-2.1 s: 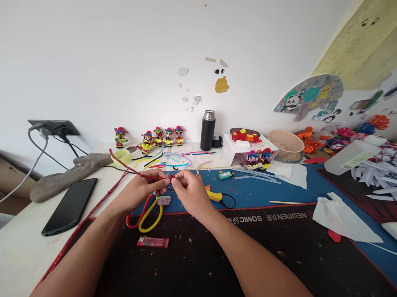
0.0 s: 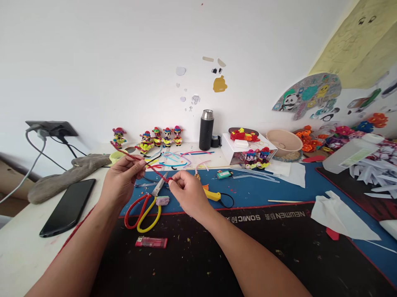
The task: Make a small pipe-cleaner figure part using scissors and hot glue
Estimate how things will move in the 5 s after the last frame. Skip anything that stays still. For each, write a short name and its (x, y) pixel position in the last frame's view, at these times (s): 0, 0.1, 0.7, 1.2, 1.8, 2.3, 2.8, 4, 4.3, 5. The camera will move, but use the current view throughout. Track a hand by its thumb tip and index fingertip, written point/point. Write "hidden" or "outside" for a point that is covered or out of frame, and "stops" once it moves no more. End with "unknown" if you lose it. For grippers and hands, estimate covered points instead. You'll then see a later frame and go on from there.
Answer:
red glittery pipe cleaner: (139, 160) (139, 160) (137, 160) (134, 168) (124, 174) (124, 172) (125, 170) (140, 160) (145, 156) (130, 164)
left hand: (147, 161)/(143, 159) (144, 160)/(140, 159) (138, 158)/(130, 160) (135, 156)/(148, 153) (153, 181)/(154, 174) (146, 181)/(144, 177) (147, 173)/(144, 170) (166, 176)/(165, 179) (166, 179)/(164, 184) (167, 182)/(165, 184)

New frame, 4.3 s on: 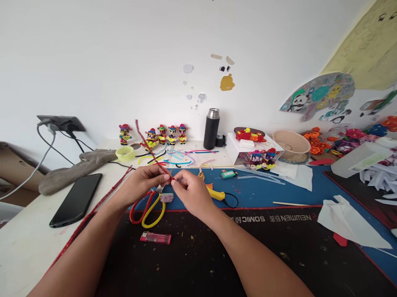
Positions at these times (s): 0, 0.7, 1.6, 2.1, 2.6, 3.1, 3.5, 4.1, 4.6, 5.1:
red glittery pipe cleaner: (151, 153) (137, 160) (137, 162) (139, 161) (140, 160) (138, 165) (144, 159) (150, 154) stops

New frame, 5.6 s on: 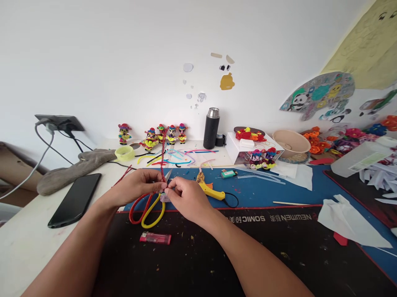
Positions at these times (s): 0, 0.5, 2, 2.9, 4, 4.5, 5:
red glittery pipe cleaner: (163, 161) (155, 151) (150, 156) (166, 162) (158, 150) (149, 152) (157, 150)
left hand: (169, 188)/(164, 190) (175, 174)/(171, 178) (175, 174)/(170, 179) (171, 183)/(165, 188) (177, 175)/(171, 182) (164, 164)/(169, 165) (172, 172)/(168, 177)
right hand: (167, 190)/(169, 195) (173, 177)/(175, 180) (173, 176)/(176, 181) (167, 188)/(171, 192) (171, 179)/(174, 183) (174, 172)/(177, 178) (172, 173)/(174, 179)

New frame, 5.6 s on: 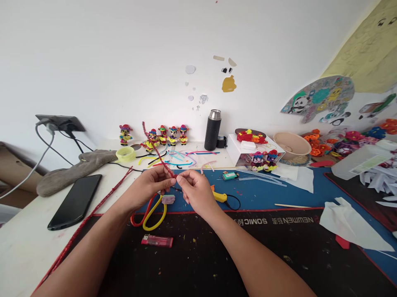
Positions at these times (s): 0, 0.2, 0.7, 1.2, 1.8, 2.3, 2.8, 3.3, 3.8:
red glittery pipe cleaner: (158, 153) (189, 150) (175, 176) (178, 176) (199, 172) (197, 202) (190, 205) (190, 216) (191, 215)
left hand: (180, 180)/(173, 183) (178, 176)/(174, 178) (177, 177)/(174, 180) (176, 180)/(179, 179) (169, 173)/(170, 169) (169, 178)/(171, 178) (175, 182)/(174, 180) (174, 181)/(173, 175) (175, 177)/(176, 173)
right hand: (175, 175)/(179, 181) (174, 178)/(177, 182) (172, 180)/(174, 185) (179, 170)/(181, 176) (181, 168)/(179, 175) (179, 170)/(178, 177) (173, 188)/(173, 190) (176, 185)/(173, 191) (177, 181)/(174, 187)

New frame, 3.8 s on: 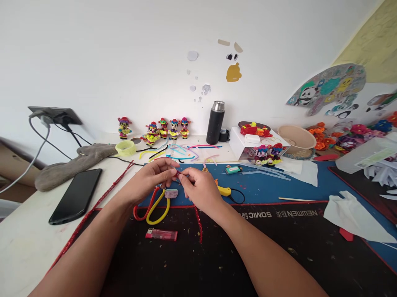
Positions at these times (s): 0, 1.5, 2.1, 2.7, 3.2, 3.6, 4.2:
red glittery pipe cleaner: (195, 209) (195, 210) (195, 214) (195, 217) (192, 210) (195, 211) (198, 214)
left hand: (178, 171)/(179, 167) (181, 168)/(179, 163) (172, 168)/(172, 161) (174, 169)/(175, 162) (176, 170)/(178, 165) (180, 171)/(175, 178) (178, 171)/(175, 176)
right hand: (180, 175)/(177, 182) (177, 177)/(176, 184) (172, 182)/(172, 190) (170, 185)/(173, 194) (174, 178)/(174, 187) stops

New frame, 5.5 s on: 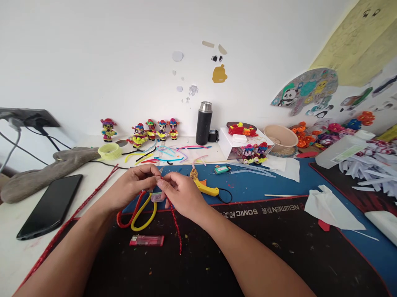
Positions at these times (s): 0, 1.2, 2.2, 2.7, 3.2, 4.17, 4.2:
red glittery pipe cleaner: (173, 213) (178, 215) (171, 213) (169, 212) (165, 214) stops
left hand: (161, 177)/(157, 182) (164, 173)/(160, 177) stops

